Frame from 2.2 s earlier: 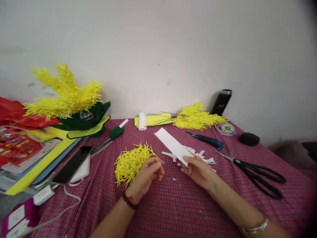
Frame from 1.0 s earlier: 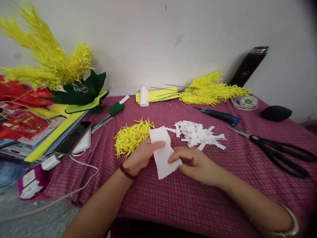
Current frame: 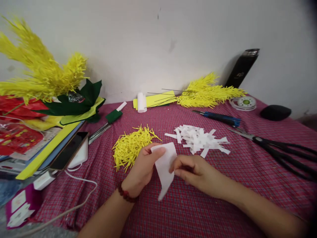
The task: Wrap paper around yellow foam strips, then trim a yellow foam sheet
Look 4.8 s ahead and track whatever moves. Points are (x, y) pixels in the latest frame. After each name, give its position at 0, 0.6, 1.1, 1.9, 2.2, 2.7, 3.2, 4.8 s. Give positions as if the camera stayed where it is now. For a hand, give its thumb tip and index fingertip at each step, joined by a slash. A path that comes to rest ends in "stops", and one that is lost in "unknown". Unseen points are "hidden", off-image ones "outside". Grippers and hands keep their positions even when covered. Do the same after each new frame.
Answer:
wide white paper sheet: (165, 167) (166, 157) (170, 161) (166, 165) (172, 168) (170, 165) (178, 177) (180, 113)
left hand: (166, 149)/(165, 149) (169, 148)/(170, 147) (169, 147)/(174, 148) (167, 151)/(172, 152) (176, 158)/(176, 155) (174, 158)/(175, 158) (180, 163)/(181, 161) (181, 166)/(183, 170)
right hand: (175, 171)/(178, 176) (177, 168)/(176, 170) (176, 162)/(177, 166) (218, 155)/(207, 148) (276, 157)/(265, 146) (241, 150)/(240, 135) (178, 154)/(171, 144) (211, 128)/(206, 125)

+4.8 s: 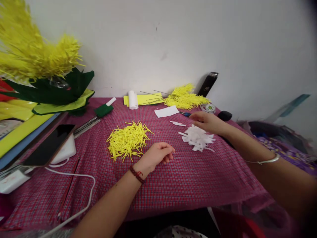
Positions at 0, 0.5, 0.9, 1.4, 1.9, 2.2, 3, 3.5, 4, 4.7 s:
narrow white paper strip: (179, 124) (179, 124) (179, 124) (173, 123) (171, 122) (170, 123) (178, 142) (177, 144) (170, 138) (171, 137)
left hand: (173, 150)/(175, 153) (172, 148)/(174, 151) (172, 148)/(174, 151) (171, 149)/(174, 151) (169, 147)/(172, 150) (170, 147)/(172, 151) (171, 141)/(169, 146) (175, 144)/(174, 149) (170, 139)/(170, 143) (168, 137)/(171, 143)
right hand: (192, 122)/(188, 120) (199, 152)/(194, 156) (182, 123)/(182, 124) (173, 123)/(173, 120) (170, 123)/(170, 121) (169, 122)/(170, 119) (171, 136)/(173, 138) (173, 138)/(173, 141) (173, 145)/(168, 137) (178, 142)/(171, 138)

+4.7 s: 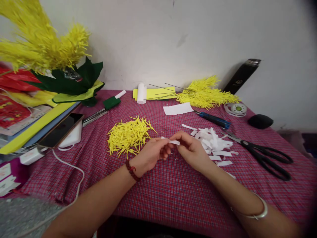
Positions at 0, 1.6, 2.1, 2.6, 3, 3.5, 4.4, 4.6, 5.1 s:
narrow white paper strip: (171, 141) hidden (180, 152) (179, 150) (181, 152) (181, 153) (179, 152) stops
black smartphone: (61, 130) hidden (311, 140) outside outside outside outside stops

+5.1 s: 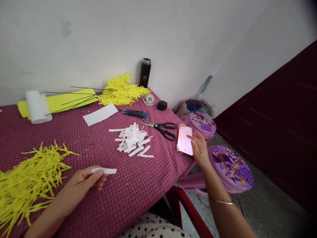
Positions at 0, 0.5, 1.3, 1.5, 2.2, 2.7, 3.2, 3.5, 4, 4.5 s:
narrow white paper strip: (105, 171) (104, 170) (104, 169) (105, 170) (105, 170) (105, 167) (105, 167) (105, 167) (105, 167) (98, 172)
left hand: (105, 169)/(105, 181) (105, 169)/(106, 179) (104, 169)/(106, 178) (105, 169)/(107, 178) (108, 171)/(108, 178) (108, 174)/(107, 179) (107, 175)/(104, 184) (98, 176)/(96, 183) (101, 169)/(104, 165) (88, 168)/(88, 171)
right hand: (191, 140)/(186, 138) (199, 141)/(191, 138) (187, 142)/(181, 141) (186, 142)/(181, 141) (161, 165)/(156, 167) (164, 159)/(159, 157) (159, 156)/(154, 152) (99, 151)/(94, 147) (103, 156)/(99, 156) (100, 168)/(95, 166)

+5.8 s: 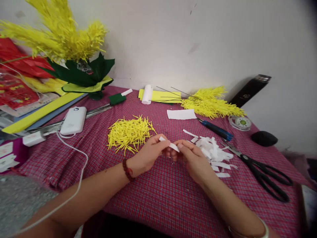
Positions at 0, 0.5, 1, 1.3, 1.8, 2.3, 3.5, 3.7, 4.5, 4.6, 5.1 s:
narrow white paper strip: (169, 144) (171, 149) (177, 144) (174, 144) (172, 150) (176, 148) (174, 150) (174, 148) (171, 150) (172, 149) (177, 147)
left hand: (172, 143)/(168, 147) (172, 149)/(168, 150) (174, 146)/(175, 153) (175, 147)/(173, 150) (171, 152)/(171, 153) (171, 151)/(171, 157) (177, 150)/(171, 157) (173, 142)/(171, 153) (173, 148)/(171, 153) (174, 146)/(172, 153) (179, 153)/(176, 145)
right hand: (176, 144)/(173, 151) (172, 153)/(170, 149) (176, 144)/(180, 149) (176, 146)/(178, 151) (173, 154)/(173, 156) (173, 151)/(177, 153) (176, 147)/(178, 153) (176, 146)/(178, 153) (173, 151)/(174, 153) (174, 149)/(175, 152) (180, 145)/(182, 150)

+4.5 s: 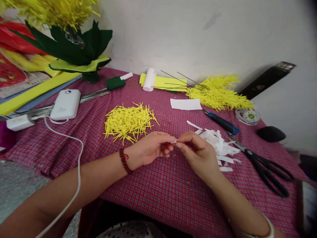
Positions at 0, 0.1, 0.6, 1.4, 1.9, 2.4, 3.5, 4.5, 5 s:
narrow white paper strip: (174, 141) (175, 141) (181, 139) (180, 142) (181, 143) (181, 143) (178, 144) (178, 142) (178, 140)
left hand: (177, 140)/(174, 145) (178, 138)/(175, 145) (184, 146)/(181, 136) (184, 143)/(176, 144) (183, 140)/(175, 147) (182, 143)/(175, 149) (180, 148)/(176, 149) (178, 143)/(175, 146) (180, 141)/(175, 145)
right hand: (176, 143)/(177, 145) (178, 141)/(179, 144) (185, 137)/(187, 142) (182, 142)/(185, 145) (182, 141)/(186, 143) (183, 142)/(183, 149) (180, 143)/(179, 147) (179, 142)/(180, 145) (181, 141)/(177, 144)

